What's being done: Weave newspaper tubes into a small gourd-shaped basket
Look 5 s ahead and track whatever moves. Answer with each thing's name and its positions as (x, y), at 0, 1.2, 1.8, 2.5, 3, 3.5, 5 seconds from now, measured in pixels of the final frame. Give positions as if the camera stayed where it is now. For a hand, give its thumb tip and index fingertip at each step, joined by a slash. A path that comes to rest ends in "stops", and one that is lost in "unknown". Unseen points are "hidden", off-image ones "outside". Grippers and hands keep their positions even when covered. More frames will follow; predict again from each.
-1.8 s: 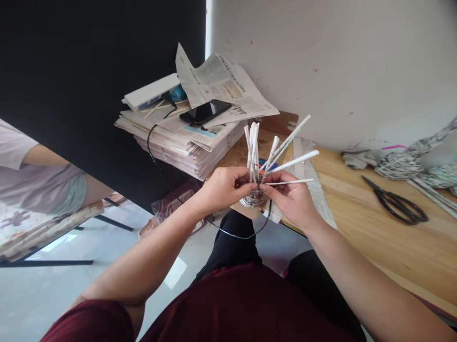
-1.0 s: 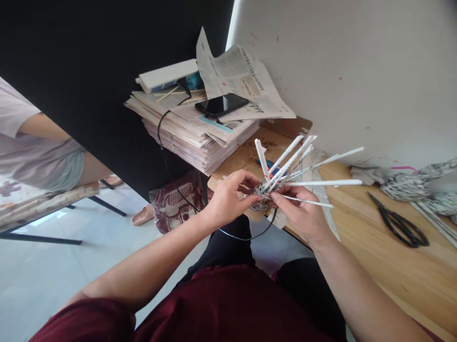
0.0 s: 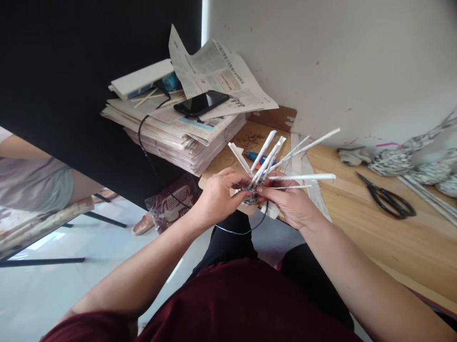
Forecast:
small woven newspaper basket with loose spokes: (251, 194) (251, 193) (323, 164) (384, 161) (365, 165) (368, 172) (381, 176)
left hand: (248, 191)/(252, 186) (250, 189)/(251, 186) (313, 162)/(317, 163) (387, 151)/(388, 150) (362, 154)/(363, 154) (370, 161)/(373, 161) (373, 166)/(376, 164)
right hand: (254, 188)/(264, 186) (254, 190)/(263, 187) (322, 171)/(322, 166) (390, 175)/(390, 174) (387, 163)/(382, 171) (373, 176)/(382, 174) (399, 169)/(393, 167)

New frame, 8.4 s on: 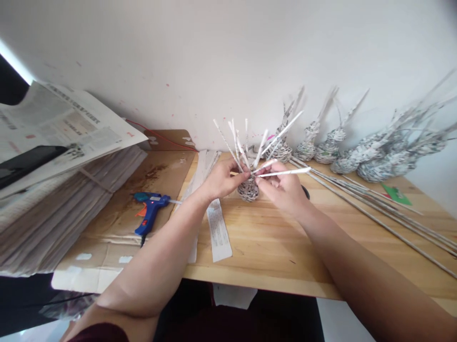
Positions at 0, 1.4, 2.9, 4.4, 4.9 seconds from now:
left hand: (250, 174)/(249, 175) (251, 175)/(250, 174) (250, 174)/(247, 169) (246, 159)/(241, 164) (247, 171)/(244, 167)

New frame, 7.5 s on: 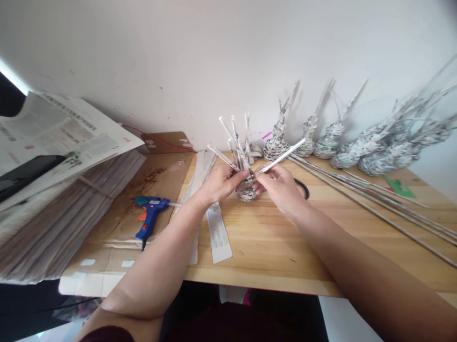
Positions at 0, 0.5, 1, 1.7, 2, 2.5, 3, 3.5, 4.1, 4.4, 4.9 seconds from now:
left hand: (250, 171)/(242, 181) (256, 177)/(250, 175) (254, 172)/(250, 173) (248, 177)/(251, 158) (244, 174)/(242, 161) (248, 177)/(246, 169) (249, 176)/(245, 173) (244, 174)/(244, 171) (243, 172)/(242, 173) (244, 174)/(243, 173) (247, 176)/(245, 170)

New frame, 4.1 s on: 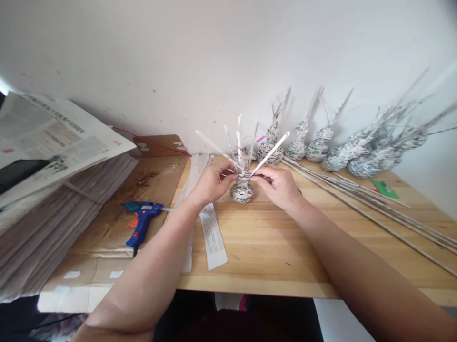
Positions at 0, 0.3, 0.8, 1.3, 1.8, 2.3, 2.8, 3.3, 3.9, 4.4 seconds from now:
small woven newspaper basket with loose spokes: (242, 189) (244, 190) (245, 192) (247, 193) (246, 195) stops
left hand: (237, 176)/(237, 176) (239, 177)/(238, 176) (242, 180)/(240, 174) (246, 182)/(237, 168) (245, 185)/(237, 159) (249, 184)/(233, 153) (248, 186)/(249, 174) (253, 179)/(249, 182) (254, 190)/(250, 184) (249, 190)/(248, 182)
right hand: (250, 178)/(246, 176) (252, 175)/(246, 176) (250, 176)/(253, 177) (255, 178)/(249, 178) (257, 178)/(248, 179) (258, 184)/(249, 183) (248, 180)/(250, 181) (248, 183)/(249, 178) (248, 184)/(247, 179) (252, 185)/(248, 175)

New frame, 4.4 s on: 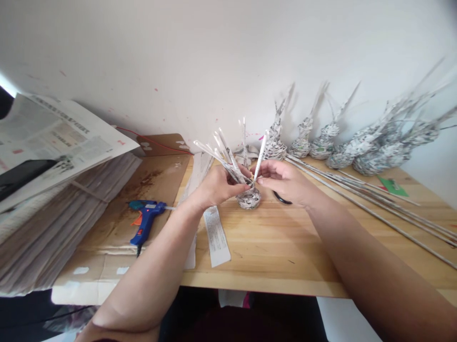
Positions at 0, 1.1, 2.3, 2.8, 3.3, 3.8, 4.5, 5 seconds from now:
small woven newspaper basket with loose spokes: (248, 196) (249, 195) (250, 195) (250, 195) (251, 195) (246, 193) (241, 194) (238, 193)
left hand: (252, 188)/(251, 180) (252, 183)/(252, 181) (256, 185)/(255, 184) (255, 184)/(253, 184) (255, 182)/(251, 179) (252, 178)/(237, 174) (243, 182)/(236, 184) (245, 183)/(240, 185)
right hand: (255, 183)/(251, 173) (253, 176)/(256, 167) (252, 178)/(253, 176) (255, 178)/(254, 178) (252, 177)/(256, 173) (248, 179)/(255, 175) (248, 182)/(250, 181) (250, 184)/(250, 184)

